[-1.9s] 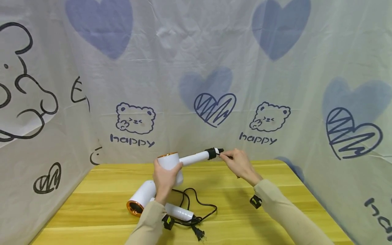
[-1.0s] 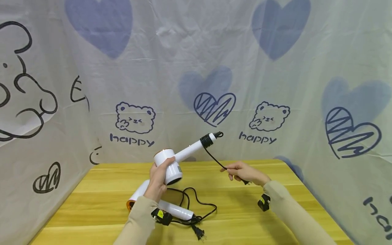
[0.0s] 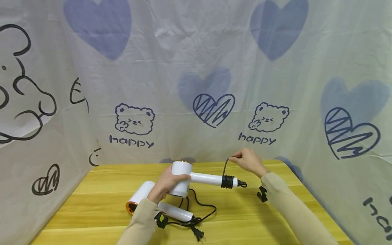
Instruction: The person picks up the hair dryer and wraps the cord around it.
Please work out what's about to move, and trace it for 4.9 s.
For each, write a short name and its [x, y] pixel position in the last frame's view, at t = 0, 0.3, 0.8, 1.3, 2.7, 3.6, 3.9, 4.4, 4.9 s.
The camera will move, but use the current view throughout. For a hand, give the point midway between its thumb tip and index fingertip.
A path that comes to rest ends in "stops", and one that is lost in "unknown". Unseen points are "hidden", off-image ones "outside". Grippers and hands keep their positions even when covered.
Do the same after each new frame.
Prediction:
white hair dryer with black cord: [197, 178] [197, 178] [191, 170] [185, 168] [198, 183] [208, 183] [209, 183] [218, 185] [233, 190]
left hand: [185, 169] [184, 169] [177, 164] [171, 161] [188, 171] [196, 172] [197, 172] [203, 176] [215, 180]
right hand: [226, 158] [221, 156] [216, 158] [213, 166] [219, 177] [219, 176] [219, 182] [228, 185] [241, 190]

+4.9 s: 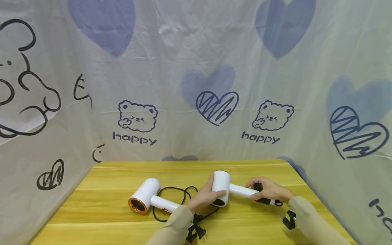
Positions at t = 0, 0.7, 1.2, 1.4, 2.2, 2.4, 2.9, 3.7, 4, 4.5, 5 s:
white hair dryer with black cord: [236, 189] [243, 194] [241, 193] [240, 194] [239, 197] stops
white hair dryer with black cord: [159, 202] [159, 202] [159, 202] [159, 202] [159, 202] [159, 202] [158, 204] [169, 183] [174, 180] [175, 176] [170, 184]
left hand: [217, 178] [224, 185] [212, 188] [199, 186] [161, 179] [156, 180] [154, 184] [158, 169] [165, 167] [163, 164] [161, 166]
right hand: [243, 189] [251, 192] [248, 191] [243, 191] [227, 176] [218, 179] [192, 201] [201, 169] [207, 163] [210, 164] [206, 183]

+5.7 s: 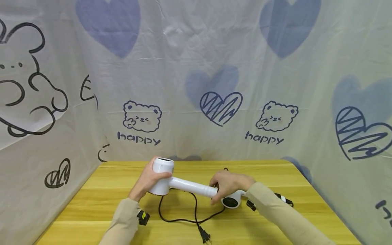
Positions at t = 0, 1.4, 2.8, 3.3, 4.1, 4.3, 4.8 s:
white hair dryer with black cord: [178, 184] [180, 169] [185, 177] [179, 177] [181, 171] [180, 164] [180, 165]
left hand: [168, 166] [165, 163] [174, 170] [169, 163] [166, 158] stops
right hand: [210, 195] [212, 153] [216, 161] [213, 169] [211, 162] [210, 155] [211, 155]

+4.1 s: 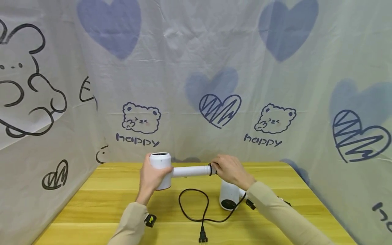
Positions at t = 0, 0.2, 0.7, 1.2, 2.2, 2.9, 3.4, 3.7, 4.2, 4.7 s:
white hair dryer with black cord: [179, 172] [179, 166] [179, 166] [175, 164] [183, 175] [179, 172] [175, 164] [171, 162] [175, 162] [178, 165]
left hand: [165, 159] [162, 157] [162, 159] [162, 160] [173, 165] [164, 161] [157, 157] [153, 157] [159, 157] [165, 158]
right hand: [210, 163] [209, 156] [210, 157] [214, 167] [217, 157] [211, 156] [207, 158] [208, 164] [212, 170] [212, 168]

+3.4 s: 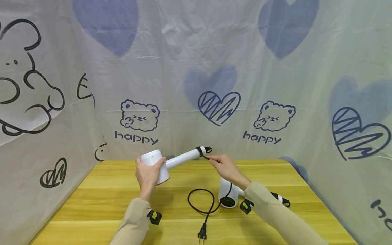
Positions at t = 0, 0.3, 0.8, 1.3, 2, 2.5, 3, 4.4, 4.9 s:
white hair dryer with black cord: [174, 162] [170, 160] [174, 160] [177, 163] [180, 166] [177, 172] [180, 172] [176, 163] [174, 162]
left hand: [155, 155] [152, 155] [158, 155] [164, 156] [167, 159] [165, 160] [167, 159] [159, 157] [159, 157]
right hand: [206, 156] [207, 162] [210, 168] [211, 166] [211, 156] [212, 155] [209, 157] [207, 157] [209, 166]

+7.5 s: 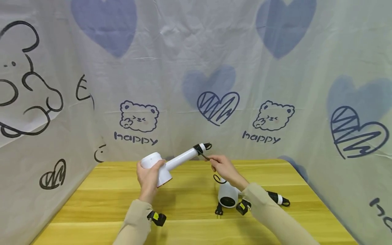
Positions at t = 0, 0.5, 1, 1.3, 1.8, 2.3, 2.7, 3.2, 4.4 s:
white hair dryer with black cord: [173, 163] [173, 161] [180, 166] [183, 169] [180, 177] [181, 176] [179, 177] [175, 175] [172, 160]
left hand: [156, 158] [159, 158] [168, 161] [172, 165] [168, 164] [167, 162] [164, 163] [160, 162] [155, 154]
right hand: [205, 158] [213, 164] [216, 158] [216, 157] [211, 153] [208, 154] [208, 156] [205, 156] [201, 161]

